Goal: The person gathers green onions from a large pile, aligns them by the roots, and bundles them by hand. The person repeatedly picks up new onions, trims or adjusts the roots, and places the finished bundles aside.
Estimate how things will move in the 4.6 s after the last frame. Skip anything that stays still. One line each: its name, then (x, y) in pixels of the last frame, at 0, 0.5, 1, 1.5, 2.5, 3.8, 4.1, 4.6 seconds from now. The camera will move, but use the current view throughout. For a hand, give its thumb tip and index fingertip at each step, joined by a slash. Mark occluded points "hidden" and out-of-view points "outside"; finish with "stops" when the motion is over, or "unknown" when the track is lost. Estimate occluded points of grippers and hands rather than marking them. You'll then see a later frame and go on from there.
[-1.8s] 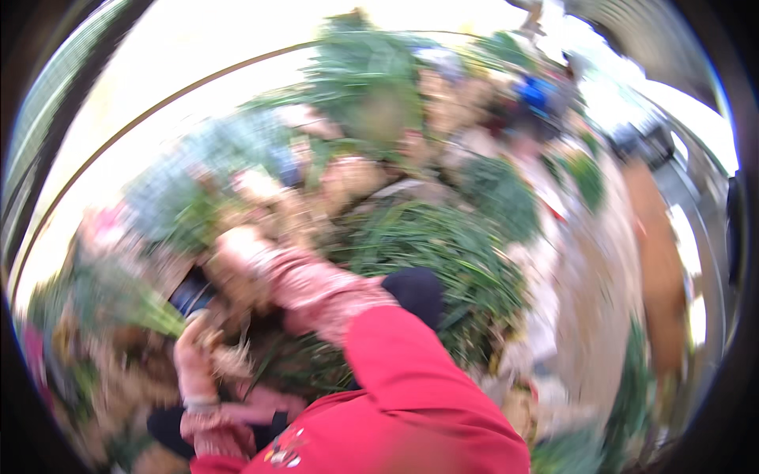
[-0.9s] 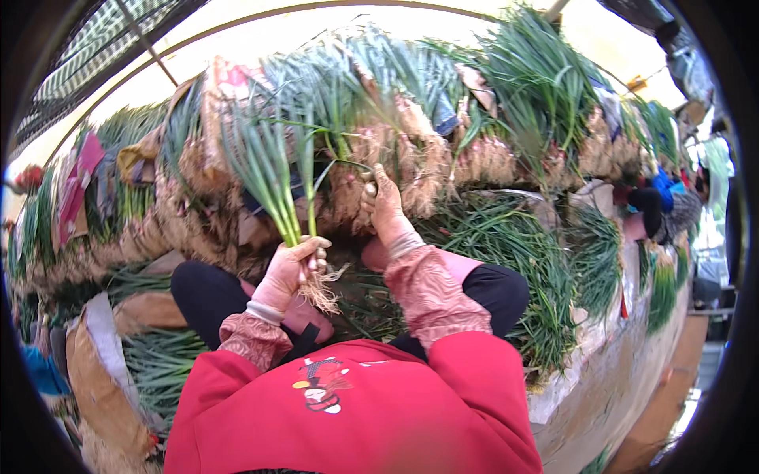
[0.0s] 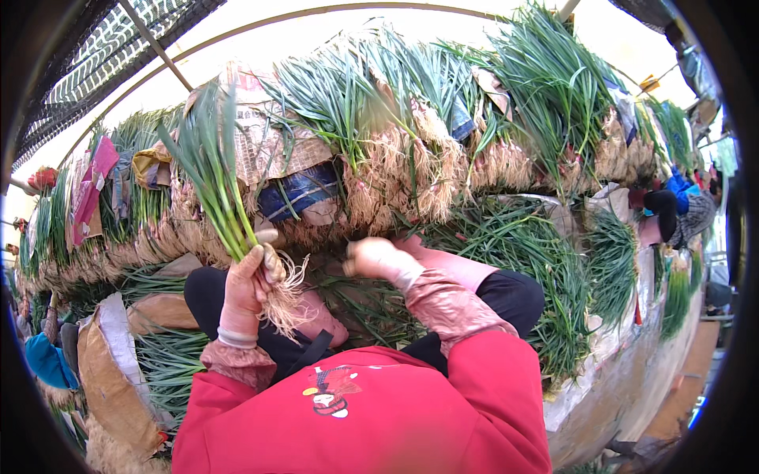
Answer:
large bunch of green onions: (229, 211) (287, 188) (276, 208) (229, 196) (260, 217) (307, 191) (304, 202) (269, 214)
left hand: (261, 245)/(277, 232) (329, 216)/(334, 218) (301, 236)/(314, 236) (264, 224)/(273, 210) (287, 242)/(301, 238) (340, 216)/(348, 210) (340, 233)/(343, 236) (298, 239)/(310, 222)
right hand: (338, 252)/(348, 240) (350, 217)/(345, 215) (330, 234)/(340, 234) (345, 269)/(338, 257) (340, 248)/(344, 256) (361, 217)/(373, 216) (339, 214)/(334, 211) (366, 160)/(370, 159)

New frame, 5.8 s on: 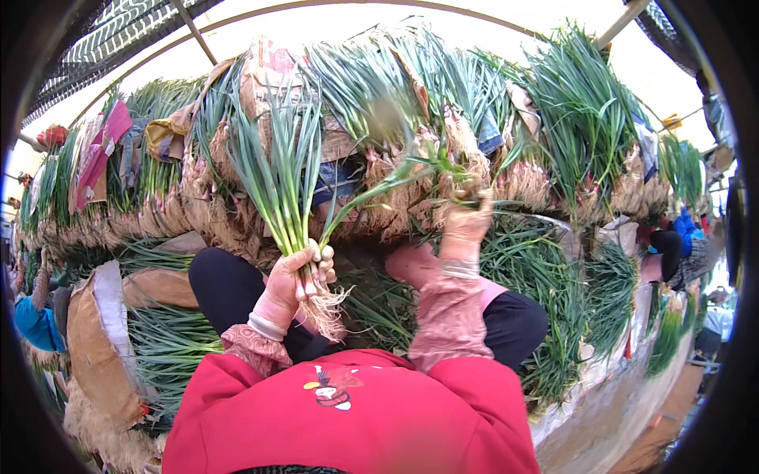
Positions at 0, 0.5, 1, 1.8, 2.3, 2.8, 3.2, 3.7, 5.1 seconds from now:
large bunch of green onions: (286, 213) (224, 200) (289, 201) (296, 201) (340, 201) (296, 211) (297, 173) (315, 185) (319, 182)
single green onion: hidden (477, 147) (460, 140) (460, 140) (387, 191) hidden hidden hidden hidden
left hand: (305, 249)/(313, 255) (230, 232)/(237, 239) (310, 230)/(321, 236) (310, 237)/(330, 223) (370, 235)/(382, 237) (302, 250)/(325, 241) (327, 207)/(339, 201) (342, 220)/(348, 219) (346, 218)/(360, 219)
right hand: (482, 189)/(475, 188) (597, 156)/(592, 152) (338, 217)/(331, 206) (412, 211)/(417, 195) (386, 281)/(389, 273) (400, 217)/(396, 207) (383, 154)/(386, 160) (371, 186)/(367, 185) (358, 213)/(366, 215)

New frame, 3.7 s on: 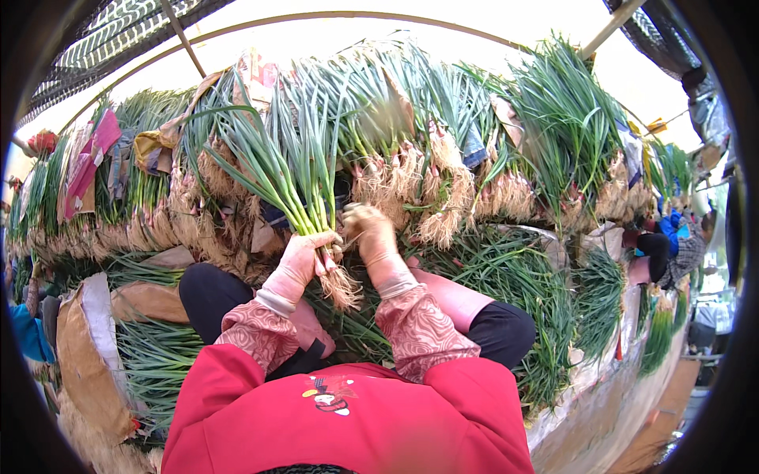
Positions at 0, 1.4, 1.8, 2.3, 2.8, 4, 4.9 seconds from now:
large bunch of green onions: (302, 201) (306, 198) (289, 207) (251, 183) (275, 180) (273, 197) (282, 218)
left hand: (329, 235)/(335, 235) (333, 234)/(347, 235) (316, 241)/(323, 235) (283, 224)/(295, 208) (311, 205)/(328, 207) (303, 230)/(318, 228) (315, 250)/(323, 251)
right hand: (357, 202)/(354, 201) (344, 229)/(352, 230) (345, 213)/(336, 215) (364, 182)/(373, 165) (388, 198)/(388, 197) (334, 264)/(336, 256) (337, 239)/(335, 239)

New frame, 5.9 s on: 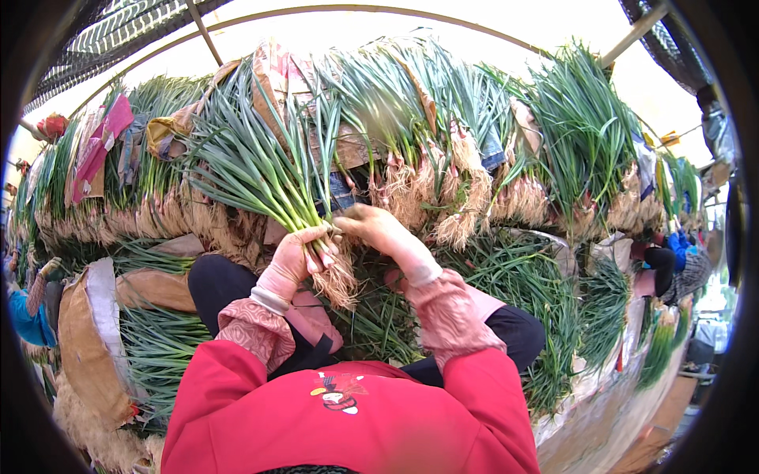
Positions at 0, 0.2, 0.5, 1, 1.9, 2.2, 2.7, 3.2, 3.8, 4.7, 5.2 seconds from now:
large bunch of green onions: (288, 196) (287, 198) (270, 195) (284, 200) (288, 208) (276, 201) (285, 197) (288, 198) (290, 188) (283, 191) (289, 197)
left hand: (321, 227)/(334, 230) (318, 230)/(327, 233) (296, 227)/(310, 214) (309, 230)/(323, 228) (317, 245)/(329, 244) (302, 235)/(318, 213) (312, 230)/(329, 227) (317, 233)/(335, 228) (313, 227)/(331, 217) (309, 223)/(322, 214) (308, 228)/(325, 221)
right hand: (334, 220)/(342, 221) (336, 202)/(332, 202) (351, 236)/(358, 233) (330, 232)/(335, 211) (331, 216)/(339, 226) (354, 200)/(370, 201) (345, 209)/(353, 214) (352, 206)/(348, 217) (352, 210)/(363, 208) (370, 179)/(376, 181) (337, 192)/(332, 198)

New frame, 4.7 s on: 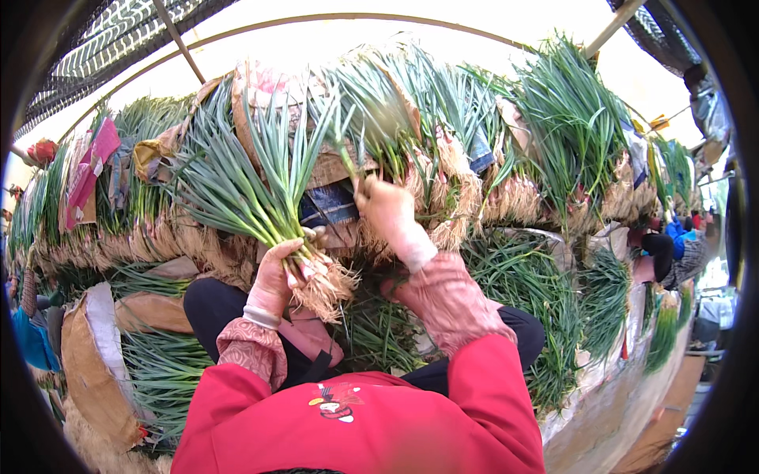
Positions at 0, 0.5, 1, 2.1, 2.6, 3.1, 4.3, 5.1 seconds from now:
large bunch of green onions: (270, 211) (283, 222) (279, 212) (280, 220) (276, 219) (286, 217) (285, 228) (249, 256)
left hand: (298, 241)/(311, 231) (297, 247)/(314, 238) (291, 242)/(313, 226) (305, 253)/(321, 245) (300, 250)/(314, 241) (309, 247)/(330, 241) (300, 258)/(322, 249) (277, 269)/(298, 256)
right hand: (357, 192)/(364, 193) (325, 207)/(321, 213) (374, 176)/(387, 182) (348, 258)/(356, 253) (364, 243)/(372, 240) (351, 258)/(352, 255) (345, 214)/(336, 220) (401, 186)/(399, 189)

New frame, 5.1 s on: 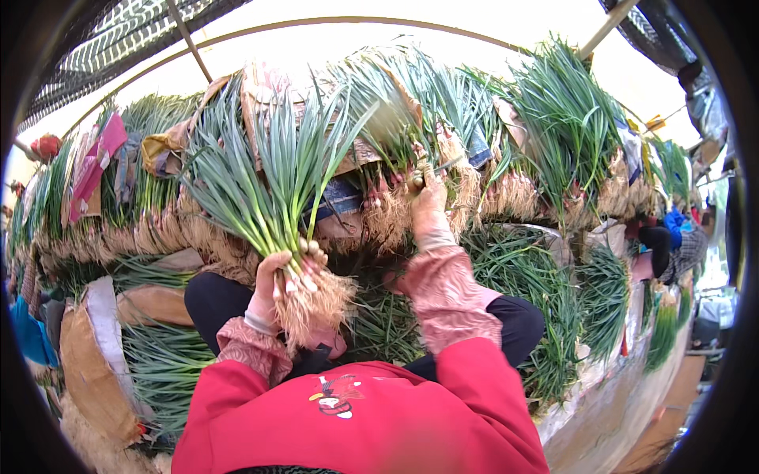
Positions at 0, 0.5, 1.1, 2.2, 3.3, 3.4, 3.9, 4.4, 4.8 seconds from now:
large bunch of green onions: (273, 216) (290, 188) (184, 129) (216, 380) (190, 379) stops
small bunch of green onions: hidden hidden hidden hidden hidden hidden (339, 184) (294, 194) (267, 193)
left hand: (286, 252)/(307, 240) (291, 200)/(315, 190) (114, 152)/(123, 117) (254, 399)/(242, 391) (197, 285)/(206, 269) (288, 242)/(305, 233) (351, 220)/(359, 226) (303, 222)/(318, 229) (309, 242)/(298, 219)
right hand: (403, 178)/(401, 181) (330, 222)/(316, 223) (354, 249)/(352, 237) (246, 363)/(245, 356) (433, 177)/(429, 173) (405, 184)/(408, 177) (353, 232)/(355, 230) (368, 258)/(362, 260) (332, 209)/(327, 196)

